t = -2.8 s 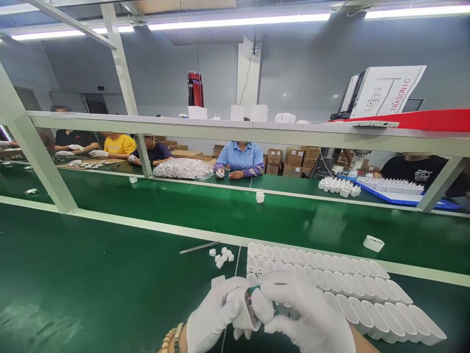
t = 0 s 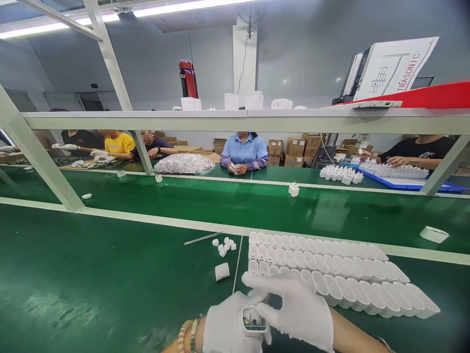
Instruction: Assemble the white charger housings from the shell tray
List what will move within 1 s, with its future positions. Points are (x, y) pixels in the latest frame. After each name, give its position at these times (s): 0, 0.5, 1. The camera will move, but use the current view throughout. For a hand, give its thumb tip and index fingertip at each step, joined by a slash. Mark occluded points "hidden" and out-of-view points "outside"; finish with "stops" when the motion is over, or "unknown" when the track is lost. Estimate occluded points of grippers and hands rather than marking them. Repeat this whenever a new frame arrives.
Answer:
white charger housing: (254, 321) (260, 331) (261, 334)
circuit board with white cap: (254, 321) (260, 331) (262, 334)
left hand: (268, 348)/(257, 337) outside/(245, 342) outside/(264, 352)
right hand: (260, 307)/(238, 280) (259, 316)/(243, 296) (254, 320)/(246, 332)

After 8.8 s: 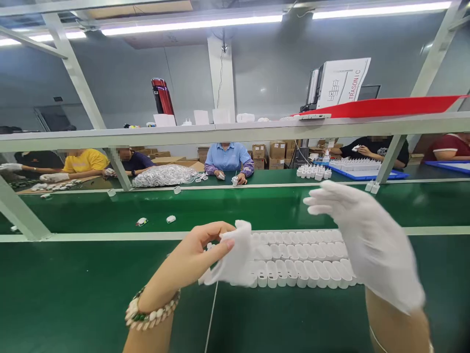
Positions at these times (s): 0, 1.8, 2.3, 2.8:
left hand: (238, 238)/(240, 247) (252, 221)/(252, 228) unknown
right hand: (347, 199)/(322, 187) (252, 263)/(247, 271) (242, 277)/(235, 287) (269, 226)/(266, 226)

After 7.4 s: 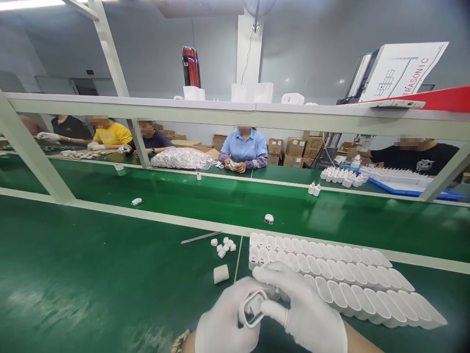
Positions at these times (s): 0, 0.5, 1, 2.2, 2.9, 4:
white charger housing: (253, 308) (256, 333) (256, 307) hidden (343, 230) (343, 230)
white charger housing: (254, 256) (254, 256) (254, 256) (248, 262) (252, 283) (251, 304)
circuit board with white cap: (254, 309) (257, 333) (255, 308) hidden hidden hidden
circuit board with white cap: (269, 219) (269, 219) (269, 219) hidden (266, 287) (252, 312)
left hand: (260, 312)/(271, 294) (270, 349)/(259, 344) (266, 303)/(270, 293) (249, 272)/(253, 262) (255, 291)/(256, 267) (255, 307)/(257, 261)
right hand: (259, 302)/(250, 289) (260, 322)/(266, 334) (250, 322)/(247, 305) unknown

